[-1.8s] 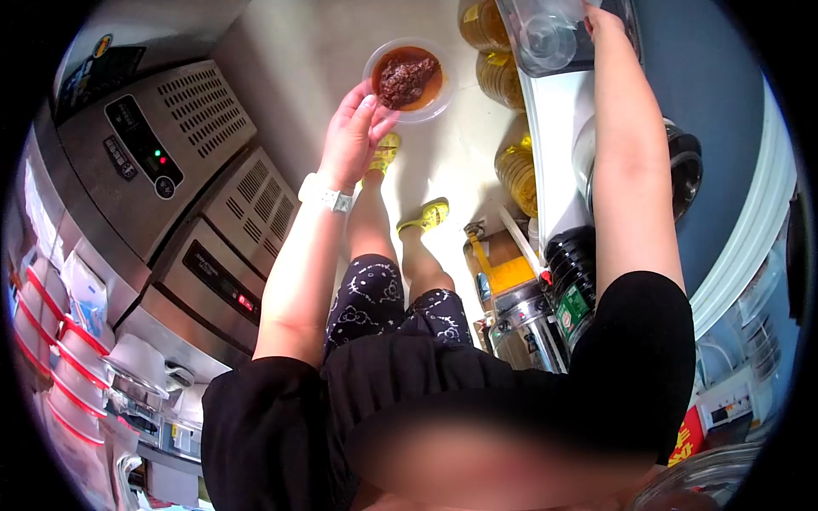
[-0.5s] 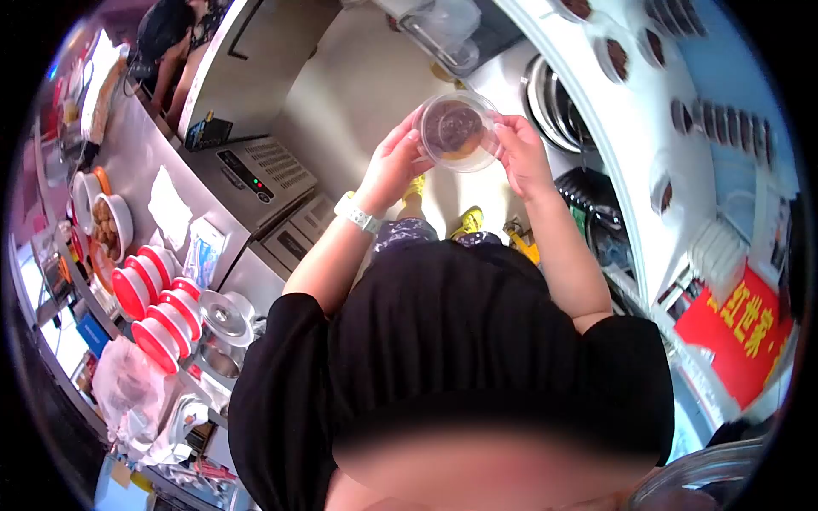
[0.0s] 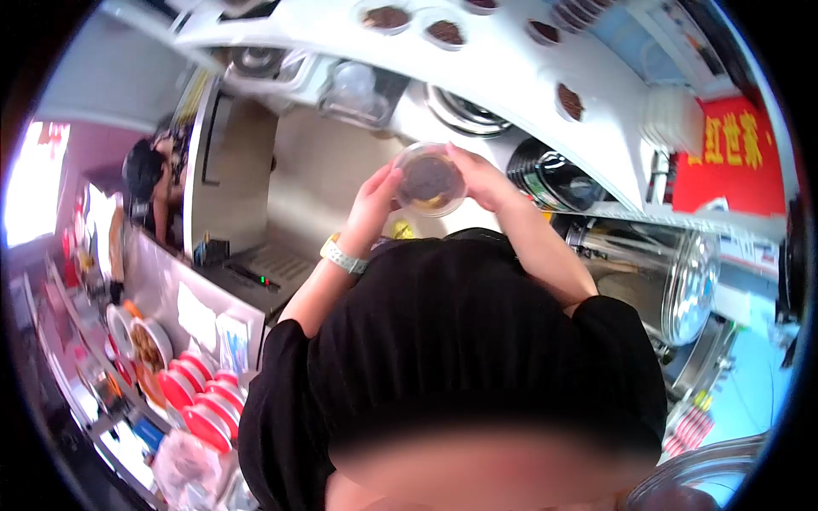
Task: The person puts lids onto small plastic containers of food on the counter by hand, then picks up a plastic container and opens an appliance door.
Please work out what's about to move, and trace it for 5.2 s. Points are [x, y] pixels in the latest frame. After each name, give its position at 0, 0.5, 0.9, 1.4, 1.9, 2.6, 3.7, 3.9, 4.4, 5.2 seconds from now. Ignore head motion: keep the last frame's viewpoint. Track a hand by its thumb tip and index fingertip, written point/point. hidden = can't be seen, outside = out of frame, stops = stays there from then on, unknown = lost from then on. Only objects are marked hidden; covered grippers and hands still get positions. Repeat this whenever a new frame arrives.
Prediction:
round clear tub of brown paste with orange oil: [428, 181] [469, 180] [475, 175] [490, 165] [536, 118] outside hidden hidden outside outside
round clear plastic lid: [428, 178] [471, 178] [477, 172] [493, 163] [538, 115] outside hidden hidden outside outside
round clear tub of brown paste: [567, 100] [567, 100] [567, 100] [567, 100] [567, 100] [567, 100] [565, 105] [563, 102] [525, 99] [564, 91]
left hand: [395, 170]/[407, 160] [444, 151]/[453, 138] [450, 146]/[458, 151] [471, 153]/[471, 162] [511, 106]/[513, 128] outside [518, 79]/[525, 81] [504, 116]/[507, 116] [510, 92]/[512, 95] [362, 17]/[366, 30]
right hand: [448, 144]/[428, 151] [496, 134]/[469, 142] [506, 137]/[481, 138] [524, 136]/[495, 132] [575, 105]/[551, 96] [605, 63]/[600, 57] [597, 117]/[590, 119] [591, 111]/[584, 112] [563, 106]/[559, 107] [597, 103]/[596, 107]

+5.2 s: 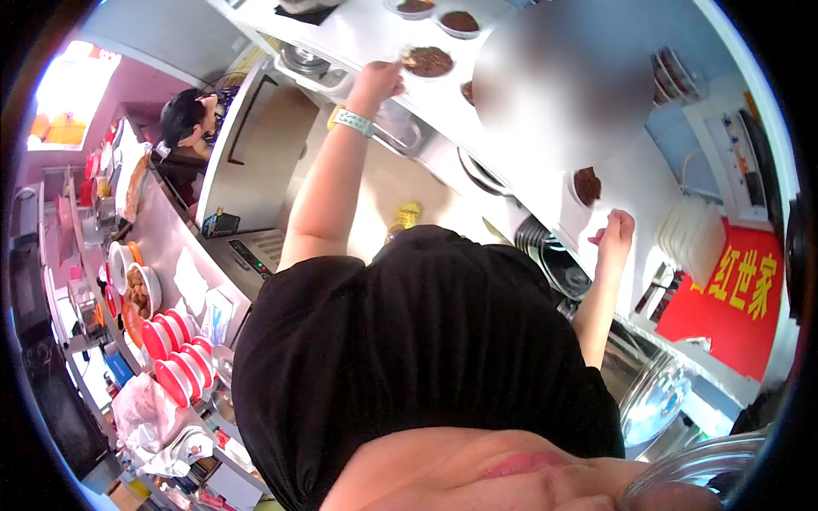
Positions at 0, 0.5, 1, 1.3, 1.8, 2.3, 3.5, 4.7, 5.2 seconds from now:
round clear tub of brown paste: [585, 185] [585, 185] [585, 185] [585, 185] [585, 185] [585, 185] [585, 185] [571, 165] [559, 154]
round clear tub of brown paste with pale bits: [427, 61] [380, 49] [367, 35] [381, 36] stops
round clear tub of brown paste: [470, 92] [470, 92] [447, 78] [424, 62] stops
left hand: [400, 60]/[403, 73] [352, 56]/[352, 59] [328, 44]/[336, 41] [336, 44]/[343, 39] [364, 14]/[363, 7] [363, 80]/[376, 73] [359, 85]/[393, 59] [372, 125]/[398, 109] [364, 121]/[380, 114]
right hand: [612, 211]/[612, 212] [520, 114]/[514, 117] [467, 87]/[464, 90] [454, 78]/[449, 81] [469, 95]/[469, 95] [543, 76]/[539, 85] [598, 212]/[605, 209] [588, 194]/[584, 194] [588, 172]/[581, 171]

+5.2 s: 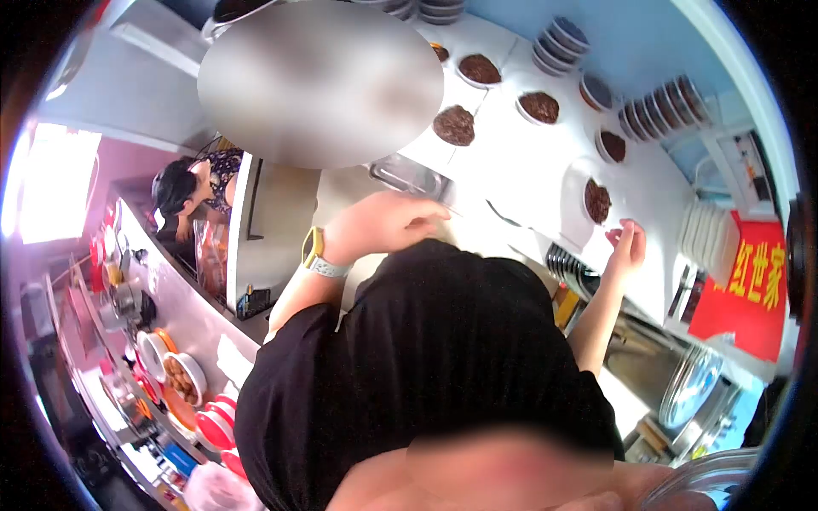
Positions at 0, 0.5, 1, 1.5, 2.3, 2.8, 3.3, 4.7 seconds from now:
rectangular lidded plastic box of pale food: hidden [372, 480] [372, 480] [372, 480] [372, 480] [372, 480] [384, 501] [555, 465]
stainless steel fridge door: hidden hidden [537, 458] [537, 458] [537, 458] [537, 458] [537, 458] [560, 449]
left hand: [436, 230]/[447, 216] [436, 300]/[451, 268] [416, 447]/[404, 441] outside [407, 469]/[404, 466] [398, 503]/[395, 494] [413, 510]/[414, 507] [563, 460]/[566, 459]
right hand: [629, 225]/[622, 223] [514, 262]/[497, 251] [427, 377]/[415, 376] [419, 455]/[411, 453] [476, 279]/[475, 275] [351, 480]/[346, 467] [365, 496]/[358, 490] [554, 487]/[553, 472]

